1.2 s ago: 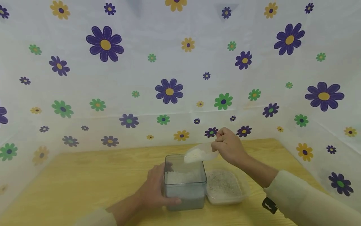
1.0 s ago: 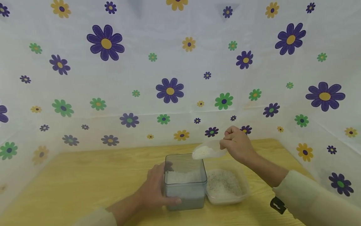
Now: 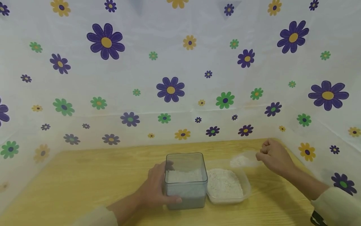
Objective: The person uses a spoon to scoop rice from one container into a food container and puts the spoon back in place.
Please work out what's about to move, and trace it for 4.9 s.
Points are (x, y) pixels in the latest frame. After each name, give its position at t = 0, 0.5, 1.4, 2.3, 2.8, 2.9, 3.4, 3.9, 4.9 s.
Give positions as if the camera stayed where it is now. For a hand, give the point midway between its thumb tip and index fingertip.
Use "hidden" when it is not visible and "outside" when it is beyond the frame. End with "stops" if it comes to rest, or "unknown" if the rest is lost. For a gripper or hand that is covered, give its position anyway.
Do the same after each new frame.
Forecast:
translucent plastic scoop: (246, 159) (250, 161) (255, 172) (226, 169) (217, 146) (210, 149) (187, 162) (177, 172) (176, 172)
right hand: (253, 154) (258, 156) (260, 162) (230, 158) (228, 140) (222, 141) (192, 149) (177, 155) (176, 160)

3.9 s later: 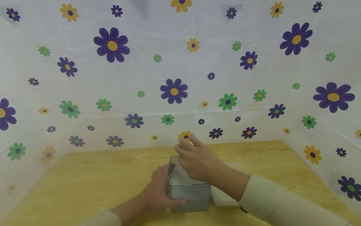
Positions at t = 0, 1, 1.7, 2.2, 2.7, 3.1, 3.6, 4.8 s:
translucent plastic scoop: (180, 173) (179, 173) (179, 173) (179, 173) (179, 173) (181, 171) (184, 169) (211, 154)
right hand: (180, 156) (179, 161) (181, 162) (181, 162) (182, 161) (184, 157) (187, 154) (217, 145)

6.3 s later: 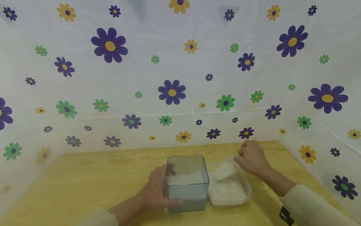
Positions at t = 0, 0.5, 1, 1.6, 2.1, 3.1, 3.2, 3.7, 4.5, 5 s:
translucent plastic scoop: (227, 169) (236, 172) (231, 170) (208, 145) (190, 169) (185, 177) (185, 177) (184, 177) (185, 173) (185, 170)
right hand: (231, 157) (237, 158) (231, 152) (212, 133) (188, 156) (185, 168) (184, 168) (185, 167) (188, 164) (194, 159)

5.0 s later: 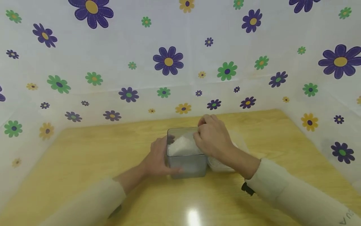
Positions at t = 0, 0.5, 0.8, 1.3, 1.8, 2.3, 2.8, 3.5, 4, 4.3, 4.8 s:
translucent plastic scoop: (184, 144) (188, 138) (189, 138) (205, 129) (229, 133) (232, 144) (230, 148) (228, 152) (229, 154) (227, 154) (224, 151)
right hand: (193, 134) (197, 132) (197, 132) (213, 127) (235, 133) (236, 141) (234, 143) (233, 144) (231, 145) (230, 145) (227, 146)

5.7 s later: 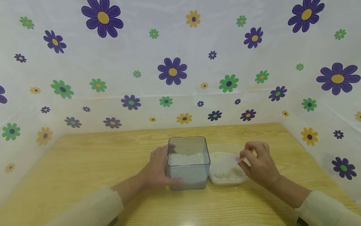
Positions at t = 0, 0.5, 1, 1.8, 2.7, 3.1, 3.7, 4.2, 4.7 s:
translucent plastic scoop: (226, 163) (226, 160) (231, 155) (198, 143) (185, 156) (184, 156) (185, 153) (186, 151) (190, 143)
right hand: (231, 154) (232, 152) (236, 149) (210, 137) (184, 142) (183, 148) (188, 144) (192, 142) (198, 137)

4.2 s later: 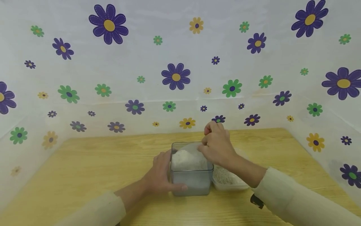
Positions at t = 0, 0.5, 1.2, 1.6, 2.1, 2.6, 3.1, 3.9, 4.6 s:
translucent plastic scoop: (189, 155) (193, 148) (217, 136) (237, 140) (245, 150) (246, 145) (211, 143) (192, 162) (189, 162)
right hand: (195, 146) (202, 142) (225, 134) (242, 137) (251, 145) (248, 136) (221, 134) (194, 153) (193, 156)

